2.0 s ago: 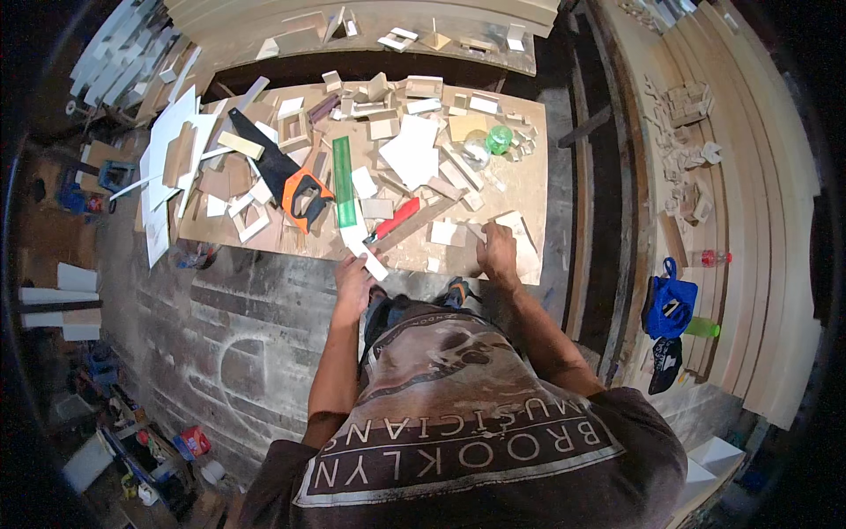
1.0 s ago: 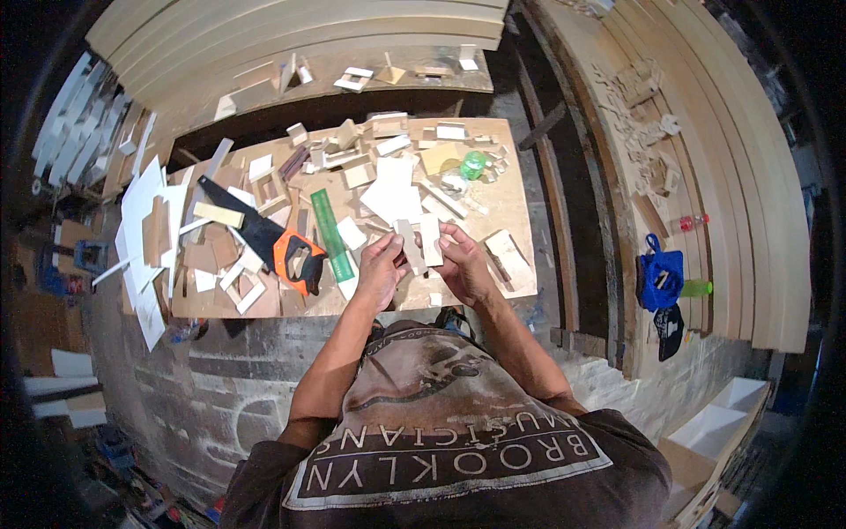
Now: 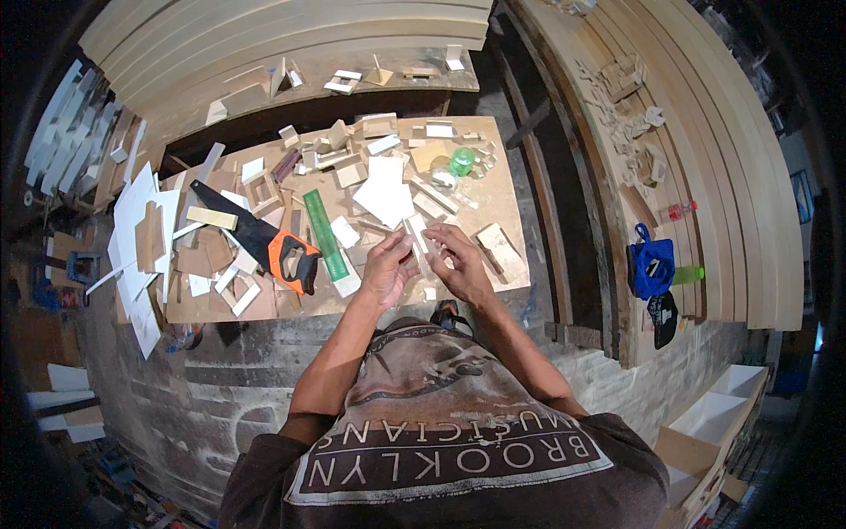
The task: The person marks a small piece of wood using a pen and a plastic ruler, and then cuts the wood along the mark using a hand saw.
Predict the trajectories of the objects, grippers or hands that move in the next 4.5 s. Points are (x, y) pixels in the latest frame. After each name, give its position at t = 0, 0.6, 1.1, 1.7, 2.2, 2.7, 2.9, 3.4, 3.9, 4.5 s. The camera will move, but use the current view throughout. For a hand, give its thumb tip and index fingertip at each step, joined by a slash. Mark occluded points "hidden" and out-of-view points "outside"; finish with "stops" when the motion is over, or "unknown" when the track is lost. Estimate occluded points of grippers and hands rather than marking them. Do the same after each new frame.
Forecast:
long white-faced wood strip: (415, 246) (413, 248) (410, 247) (422, 245) (423, 242) (420, 241) (418, 242) (412, 246) (438, 238) (390, 281)
short plywood strip: (428, 243) (425, 251) (464, 232) (476, 247) (469, 249) (435, 250) (431, 250) (446, 256) stops
left hand: (409, 239)/(416, 230) (412, 250)/(407, 228) (397, 239)/(405, 221) (412, 233)/(423, 218) (412, 230)/(417, 209) (415, 242)/(419, 211) (416, 243)/(424, 220) (409, 240)/(416, 229) (429, 247)/(430, 233) (390, 278)/(389, 270)
right hand: (428, 258)/(425, 236) (427, 265)/(426, 241) (467, 247)/(470, 229) (481, 258)/(481, 242) (474, 262)/(474, 239) (436, 268)/(439, 240) (435, 267)/(439, 241) (457, 264)/(461, 250) (455, 237)/(447, 235) (486, 256)/(481, 253)

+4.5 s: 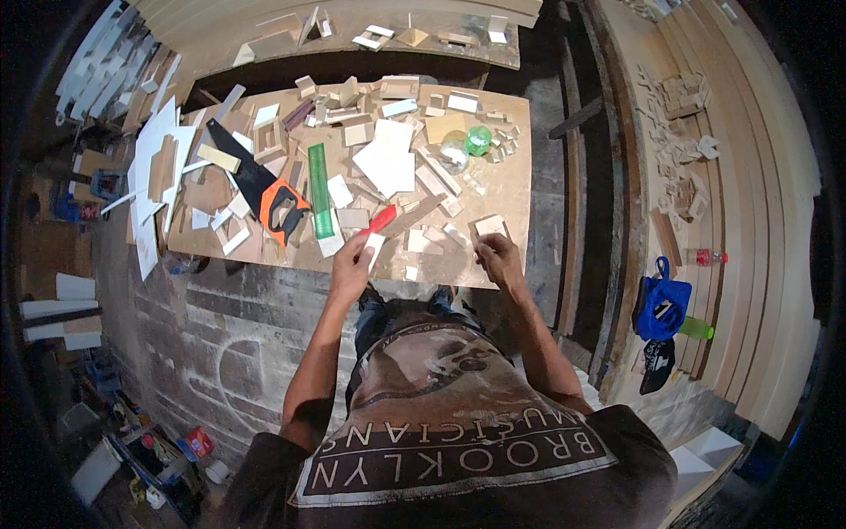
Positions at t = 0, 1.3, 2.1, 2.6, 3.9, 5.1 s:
long white-faced wood strip: (371, 251) (349, 275) (435, 271) (437, 271) (436, 270) (420, 255)
red utility knife: (379, 221) (391, 221) (449, 287) stops
left hand: (371, 248)/(373, 239) (352, 279)/(350, 265) (431, 270)/(435, 264) (431, 272)/(437, 265) (430, 269)/(437, 263) (422, 261)/(423, 248)
right hand: (479, 248)/(475, 242) (411, 230)/(411, 215) (451, 291)/(443, 295) (451, 292)/(446, 293) (450, 288)/(444, 295) (454, 291)/(439, 301)

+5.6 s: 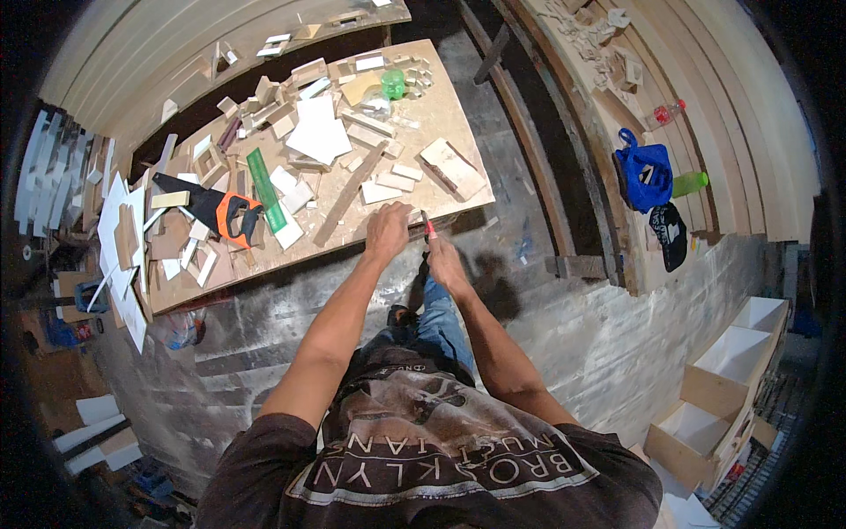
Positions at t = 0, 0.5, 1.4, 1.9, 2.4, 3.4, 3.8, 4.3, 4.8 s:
long white-faced wood strip: (411, 216) (413, 218) (392, 206) (377, 208) (334, 307) (352, 216) (367, 204) (376, 208) (375, 210)
short plywood strip: (395, 181) (395, 181) (395, 181) (395, 181) (395, 181) (387, 189) (383, 198) stops
red utility knife: (430, 229) (428, 227) (433, 221) (401, 214) (326, 207) (306, 214) stops
left hand: (406, 219)/(411, 209) (408, 220)/(413, 212) (393, 209)/(392, 198) (376, 210)/(378, 202) (331, 287)/(333, 280) (338, 209)/(333, 192) (359, 199)/(349, 175) (375, 209)/(358, 178) (380, 217)/(363, 185)
right hand: (432, 232)/(430, 248) (433, 234)/(433, 245) (441, 224)/(438, 242) (418, 219)/(409, 226) (341, 224)/(345, 216) (388, 191)/(388, 181) (383, 209)/(387, 190) (390, 218)/(390, 197) (391, 224)/(389, 200)

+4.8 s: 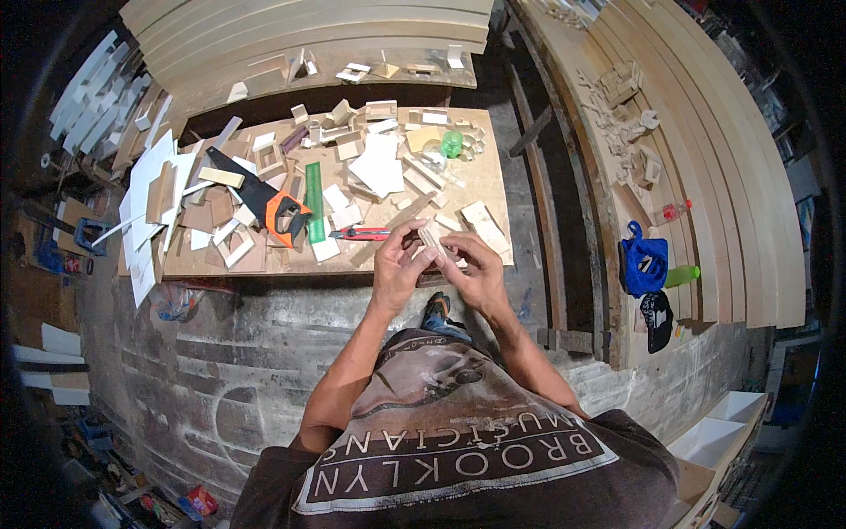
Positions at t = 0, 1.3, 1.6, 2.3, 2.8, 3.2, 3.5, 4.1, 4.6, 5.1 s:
long white-faced wood strip: (430, 245) (406, 251) (402, 262) (397, 267) (413, 268) (423, 305) (416, 294) (454, 233) (447, 234) (443, 229)
short plywood strip: (436, 241) (412, 255) (408, 257) (402, 263) (419, 262) (433, 250) (443, 241) (458, 227) (450, 227) (446, 222)
left hand: (433, 251)/(424, 222) (395, 260)/(384, 225) (389, 268)/(384, 238) (379, 263)/(372, 247) (396, 269)/(385, 246) (428, 309)/(424, 296) (424, 297)/(419, 286) (432, 246)/(424, 225) (432, 245)/(420, 219) (424, 233)/(410, 213)
right hand: (440, 260)/(442, 240) (417, 265)/(418, 254) (411, 276)/(417, 257) (412, 285)/(414, 268) (418, 280)/(423, 265) (470, 266)/(474, 253) (459, 247)/(462, 239) (458, 239)/(459, 228) (457, 240)/(452, 226) (445, 234)/(450, 221)

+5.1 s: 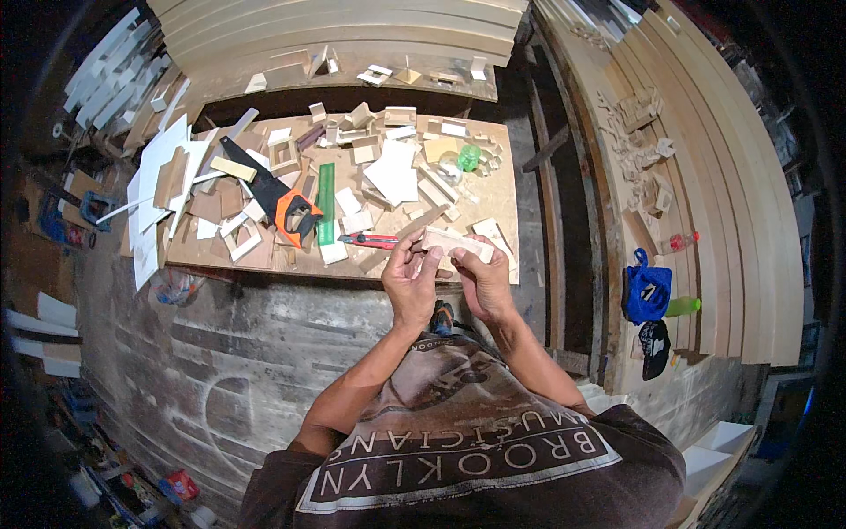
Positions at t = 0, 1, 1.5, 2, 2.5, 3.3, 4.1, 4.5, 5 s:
long white-faced wood strip: (456, 246) (462, 265) (463, 264) (464, 263) (489, 245) (476, 226) (438, 254) (401, 264) (345, 243)
short plywood strip: (460, 239) (466, 264) (466, 262) (468, 261) (470, 250) (477, 217) (440, 248) (400, 259) (342, 239)
left hand: (437, 249)/(425, 228) (457, 269)/(458, 259) (456, 269)/(457, 260) (459, 267)/(459, 259) (463, 259)/(454, 238) (458, 234)/(454, 217) (432, 264)/(430, 254) (398, 273)/(394, 265) (344, 250)/(338, 243)
right hand: (458, 252)/(464, 238) (461, 271)/(464, 265) (462, 268)/(466, 259) (463, 269)/(465, 259) (479, 253)/(480, 248) (466, 234)/(468, 220) (444, 265)/(447, 247) (480, 274)/(480, 270) (400, 244)/(402, 244)

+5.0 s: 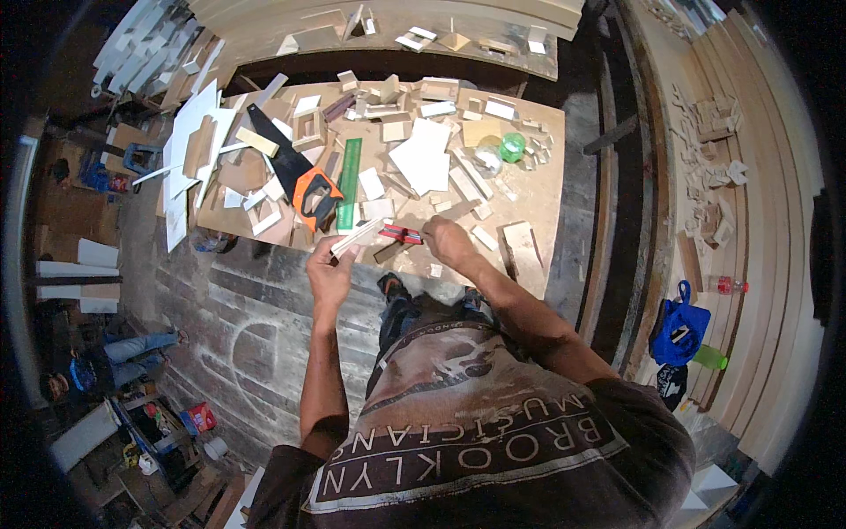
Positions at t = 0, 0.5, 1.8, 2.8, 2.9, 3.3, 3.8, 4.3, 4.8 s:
long white-faced wood strip: (357, 238) (296, 183) (245, 183) (280, 167) (282, 164) (315, 161) (328, 170) stops
short plywood strip: (354, 234) (294, 179) (243, 180) (279, 163) (281, 160) (314, 156) (329, 165) stops
red utility knife: (402, 234) (379, 226) (335, 190) stops
green plastic ruler: (349, 184) (349, 184) (349, 184) (370, 189) (367, 189) (331, 177) stops
black pen: hidden hidden hidden hidden hidden (396, 126) (369, 154) stops
left hand: (355, 247)/(349, 238) (292, 193)/(288, 186) (242, 191)/(241, 187) (274, 176)/(276, 169) (276, 173)/(278, 167) (307, 171)/(306, 159) (324, 177)/(327, 163) stops
right hand: (424, 235)/(428, 234) (422, 212)/(426, 215) (370, 202)/(370, 198) (372, 177)/(372, 172) (380, 170)/(383, 166) (371, 132)/(369, 134) (344, 166)/(346, 161) stops

